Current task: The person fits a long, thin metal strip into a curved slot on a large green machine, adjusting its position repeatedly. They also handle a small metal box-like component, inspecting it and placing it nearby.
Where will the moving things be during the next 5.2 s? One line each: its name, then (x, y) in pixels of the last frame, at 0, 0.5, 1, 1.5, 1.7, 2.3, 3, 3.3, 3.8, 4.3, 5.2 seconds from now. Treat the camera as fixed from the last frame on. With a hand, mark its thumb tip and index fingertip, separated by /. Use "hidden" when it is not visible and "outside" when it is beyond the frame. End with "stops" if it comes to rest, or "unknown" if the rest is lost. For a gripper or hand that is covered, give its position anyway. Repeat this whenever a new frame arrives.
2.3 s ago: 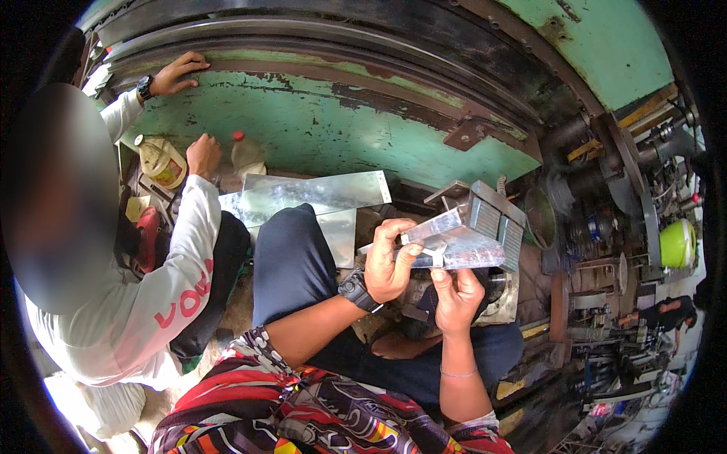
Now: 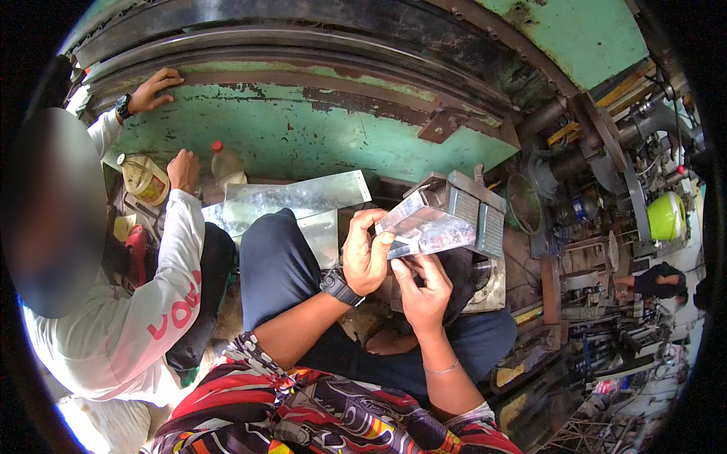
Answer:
right hand: (402, 262)/(410, 252) (398, 257)/(406, 252) (399, 257)/(406, 247) (400, 257)/(407, 245) (400, 258)/(407, 250) (422, 257)/(427, 248) (421, 257)/(428, 242) (412, 258)/(418, 246) (408, 259)/(413, 250) (408, 257)/(416, 243) (409, 257)/(418, 244)

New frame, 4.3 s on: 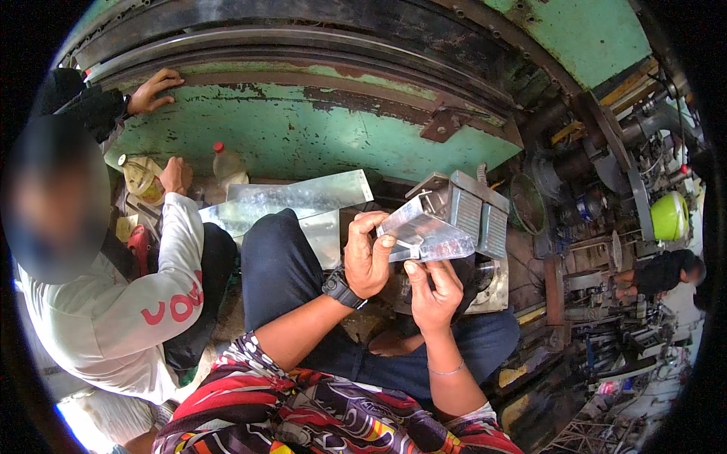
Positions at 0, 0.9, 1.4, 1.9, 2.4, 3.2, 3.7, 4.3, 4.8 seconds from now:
long shiny metal channel strip: (402, 253) (406, 254) (403, 253) (402, 252) (395, 235) (373, 235) (374, 236) (350, 239) (352, 245)
short bent sheet metal piece: (428, 233) (433, 231) (430, 231) (426, 227) (407, 211) (380, 205) (520, 225) (470, 284) (459, 290)
left hand: (391, 236)/(382, 218) (393, 236)/(386, 219) (392, 235)/(385, 217) (388, 233)/(383, 215) (383, 224)/(380, 208) (369, 223)/(361, 206) (386, 249)/(381, 208) (356, 257)/(370, 229) (362, 253)/(371, 242)
right hand: (409, 261)/(418, 248) (411, 261)/(419, 248) (409, 263)/(417, 251) (400, 272)/(412, 253) (508, 364)/(428, 392) (437, 287)/(513, 211) (532, 239)/(529, 224) (488, 285)/(484, 272) (475, 288)/(470, 279)

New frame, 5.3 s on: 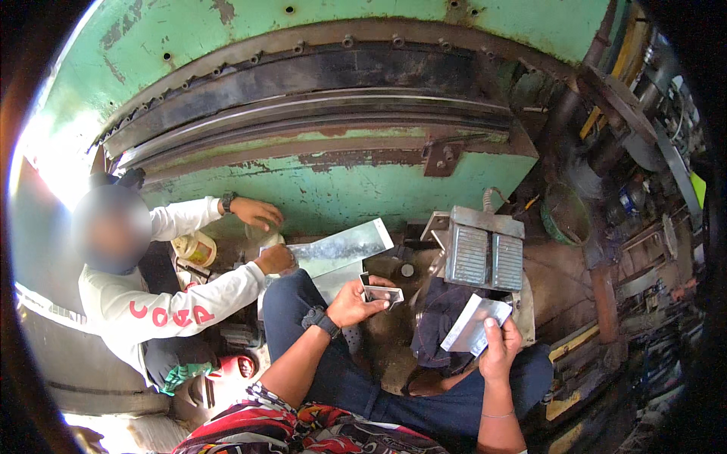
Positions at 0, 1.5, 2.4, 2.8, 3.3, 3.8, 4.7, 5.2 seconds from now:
long shiny metal channel strip: (382, 295) (429, 267) (445, 241) (461, 215) (402, 192) (395, 195) (324, 115) (314, 110)
short bent sheet metal piece: (476, 325) hidden (460, 312) stops
left hand: (386, 306)/(391, 287) (409, 282)/(406, 253) (391, 306)/(360, 277) (367, 249)/(401, 243) (352, 190)/(354, 185) (346, 189)/(353, 177) (291, 121)/(293, 120) (278, 120)/(284, 123)
right hand: (490, 322)/(486, 310) (390, 323)/(422, 291) (493, 242)/(494, 228) (580, 217)/(580, 194) (547, 242)/(544, 220) (540, 261)/(534, 238) (434, 121)/(426, 120) (408, 108)/(401, 114)

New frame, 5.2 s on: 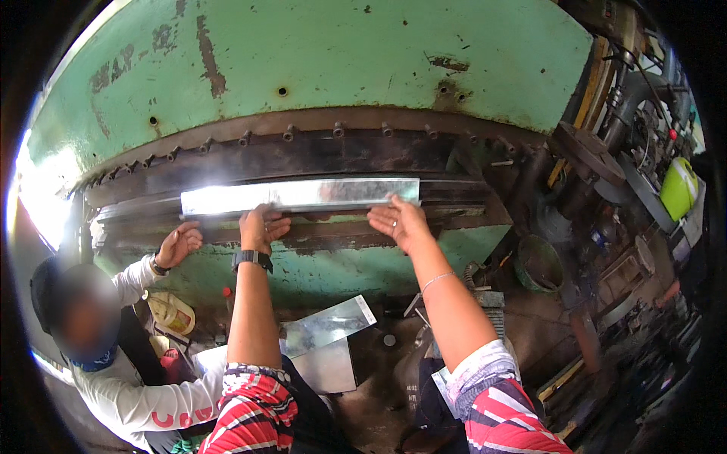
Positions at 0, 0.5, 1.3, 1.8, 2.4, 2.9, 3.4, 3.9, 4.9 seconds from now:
long shiny metal channel strip: (302, 195) (307, 201) (297, 201) (304, 204) (293, 192) (292, 189) (288, 190) (290, 194) (291, 187)
left hand: (267, 202)/(272, 205) (272, 199)/(273, 211) (266, 200)/(264, 213) (282, 200)/(283, 208) (265, 191)/(272, 199) (269, 191)/(275, 200) (263, 191)/(266, 198) (278, 191)/(282, 199) (266, 194)/(267, 203)
right hand: (394, 195)/(386, 200) (394, 195)/(386, 213) (435, 215)/(437, 212) (413, 207)/(422, 200) (416, 199)/(422, 196) (412, 198)/(419, 192) (409, 203)/(414, 196) (401, 203)/(405, 195) (534, 306)/(535, 295)

